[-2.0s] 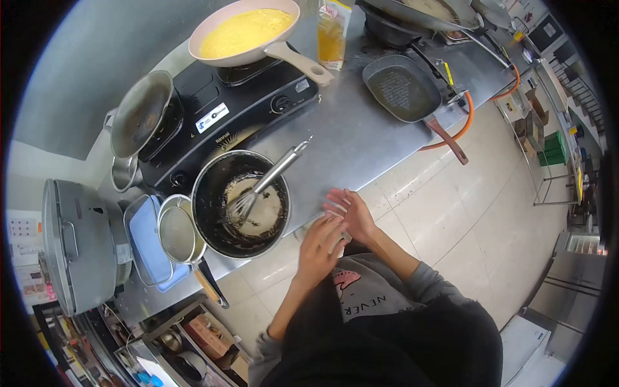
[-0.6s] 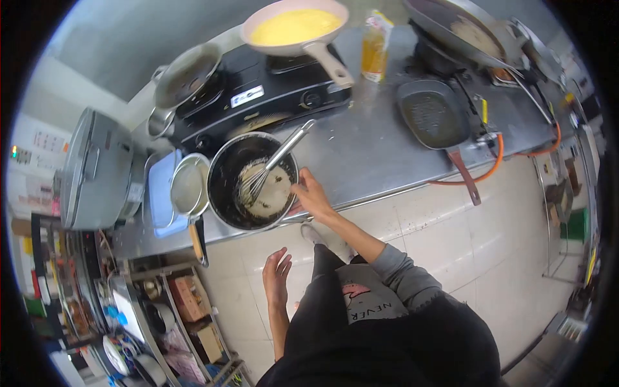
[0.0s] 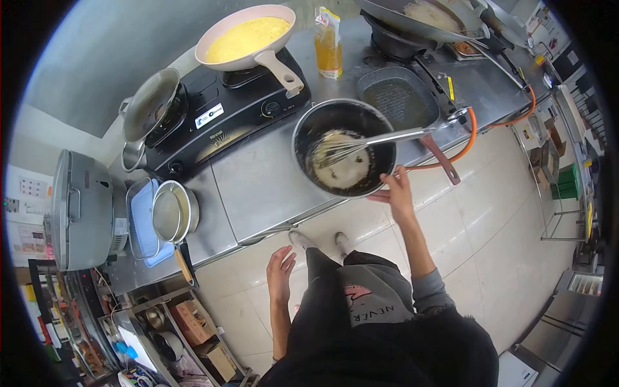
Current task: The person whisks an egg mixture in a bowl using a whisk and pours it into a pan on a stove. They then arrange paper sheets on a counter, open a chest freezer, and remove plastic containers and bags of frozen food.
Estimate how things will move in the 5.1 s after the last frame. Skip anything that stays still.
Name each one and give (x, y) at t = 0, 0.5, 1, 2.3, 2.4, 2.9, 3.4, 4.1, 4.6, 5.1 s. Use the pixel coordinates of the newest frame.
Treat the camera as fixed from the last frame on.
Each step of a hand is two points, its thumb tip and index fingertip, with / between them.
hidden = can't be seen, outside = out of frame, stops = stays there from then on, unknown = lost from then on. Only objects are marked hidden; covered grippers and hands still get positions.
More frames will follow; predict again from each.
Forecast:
black mixing pot with whisk: (344, 148) (347, 132) (347, 132) (347, 132) (347, 132) (347, 132) hidden hidden hidden hidden
left hand: (278, 253)/(285, 247) (301, 249)/(309, 247) (334, 247)/(336, 239) (281, 291)/(286, 280) (268, 306)/(276, 293) outside outside outside unknown
right hand: (384, 175)/(387, 172) (389, 180)/(390, 176) (369, 194)/(362, 185) (295, 316)/(274, 298) (289, 352)/(264, 335) outside outside outside outside outside

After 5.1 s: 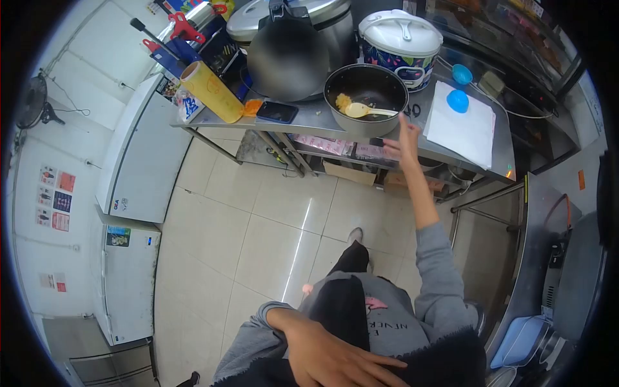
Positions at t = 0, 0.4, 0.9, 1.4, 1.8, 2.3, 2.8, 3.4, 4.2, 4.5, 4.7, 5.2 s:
grey inner pot with rice scraps and paddle: (366, 99) (365, 111) (409, 192) hidden hidden hidden hidden hidden hidden hidden hidden hidden
small blue plastic bowl: (458, 101) (458, 101) (458, 101) (458, 101) (458, 101) (458, 101) (456, 91) (447, 106) (438, 35) (430, 34) stops
small turquoise bowl with crumbs: (461, 74) (461, 74) (461, 74) (461, 74) (461, 74) (461, 74) (461, 74) (460, 70) (437, 29) (428, 27) stops
left hand: outside (293, 275)/(351, 285) (391, 137)/(391, 163) (418, 121)/(422, 130) (440, 128)/(440, 134) (448, 123)/(443, 110) (444, 88)/(440, 90) (438, 84)/(446, 88) (450, 84)/(453, 91) (435, 104)/(436, 105) (442, 107)/(439, 104) (449, 116)/(444, 106)
right hand: (398, 119)/(407, 127) (396, 137)/(400, 131) (430, 214)/(436, 214) (445, 166)/(443, 168) (440, 168)/(444, 168) (470, 106)/(471, 100) (457, 85)/(463, 76) (460, 74)/(463, 55) (438, 35)/(439, 17) (431, 34)/(435, 16) (467, 57)/(476, 48) (488, 119)/(492, 120)

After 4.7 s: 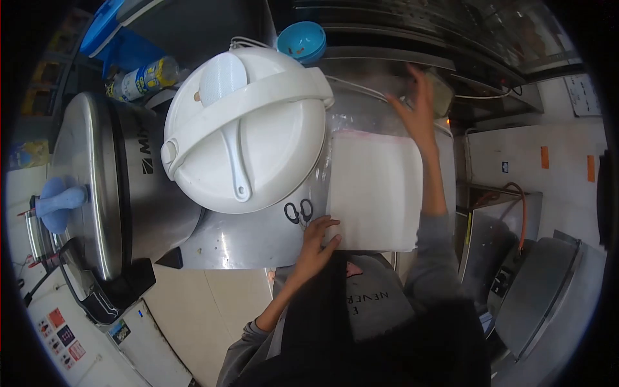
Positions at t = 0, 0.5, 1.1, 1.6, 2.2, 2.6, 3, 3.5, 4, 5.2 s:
stack of white paper sheets: (375, 192) (373, 190) (370, 174) (368, 172) (379, 173) stops
black-handled scissors: (300, 214) (300, 214) (300, 214) (300, 214) (305, 218) (310, 230) (399, 180) (374, 180) stops
left hand: (339, 238)/(335, 222) (353, 223)/(345, 201) (334, 205)/(332, 180) (351, 215)/(329, 190) (302, 235)/(293, 223) (279, 279)/(267, 273) (314, 309)/(310, 304) (329, 326)/(327, 322) (330, 354)/(335, 349) (238, 365)/(244, 362)
right hand: (389, 98)/(411, 72) (420, 176)/(426, 171) (410, 157)/(411, 149) (405, 162)/(411, 153) (319, 236)/(310, 233) (314, 249)/(306, 243) (385, 209)/(386, 202) (320, 323)/(311, 309) (321, 347)/(316, 334) (217, 340)/(226, 339)

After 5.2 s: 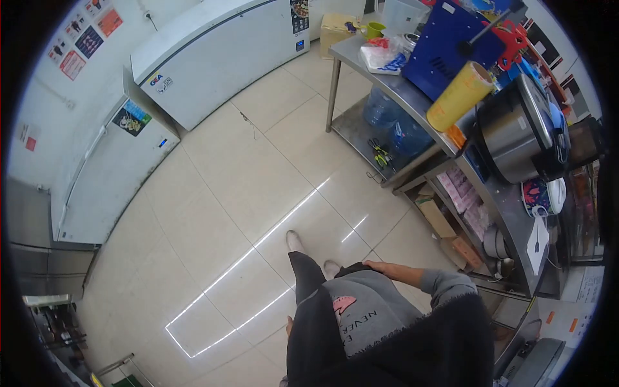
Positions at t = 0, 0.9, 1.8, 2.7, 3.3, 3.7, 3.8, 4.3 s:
white chest freezer lid: (198, 25) (198, 25) (198, 25) (198, 25) (239, 24) (241, 24) (241, 23) outside
left hand: (295, 313)/(300, 315) (228, 170)/(231, 175) (236, 65)/(238, 70) (247, 6)/(252, 10) (242, 4)/(246, 6) (242, 2)/(244, 8) outside/(243, 5) outside
right hand: (360, 263)/(358, 272) (290, 136)/(298, 136) (313, 51)/(314, 55) (331, 5)/(332, 8) outside outside outside outside

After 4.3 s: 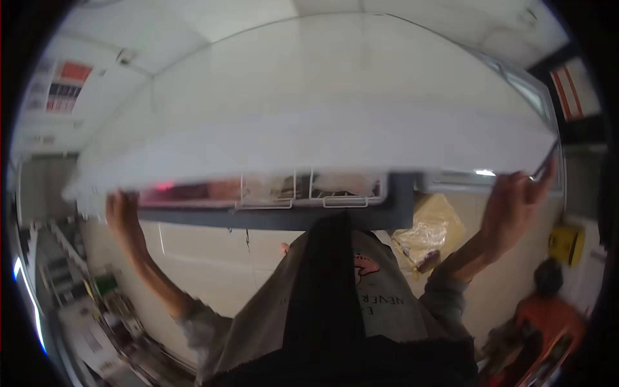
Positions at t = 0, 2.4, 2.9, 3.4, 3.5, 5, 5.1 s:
white chest freezer lid: (314, 106) hidden (237, 37) outside stops

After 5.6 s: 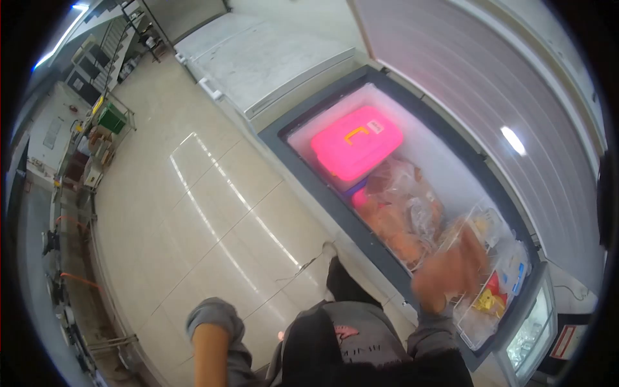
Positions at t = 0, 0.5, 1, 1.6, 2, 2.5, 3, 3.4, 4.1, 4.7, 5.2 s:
plastic box with pink lid and yellow handle: (357, 143) (357, 143) (358, 145) (358, 149) (363, 155) (367, 144) (369, 103) (314, 68) (262, 36) (267, 23) (267, 23)
right hand: (414, 248)/(441, 227) (377, 201)/(375, 202) (359, 179)/(358, 186) (361, 168)/(366, 176) (379, 158)/(378, 166) (391, 155)/(389, 158) (402, 109)/(402, 114) (338, 50)/(345, 56) (259, 31)/(261, 37) (361, 183)/(363, 187) (396, 183)/(405, 183)

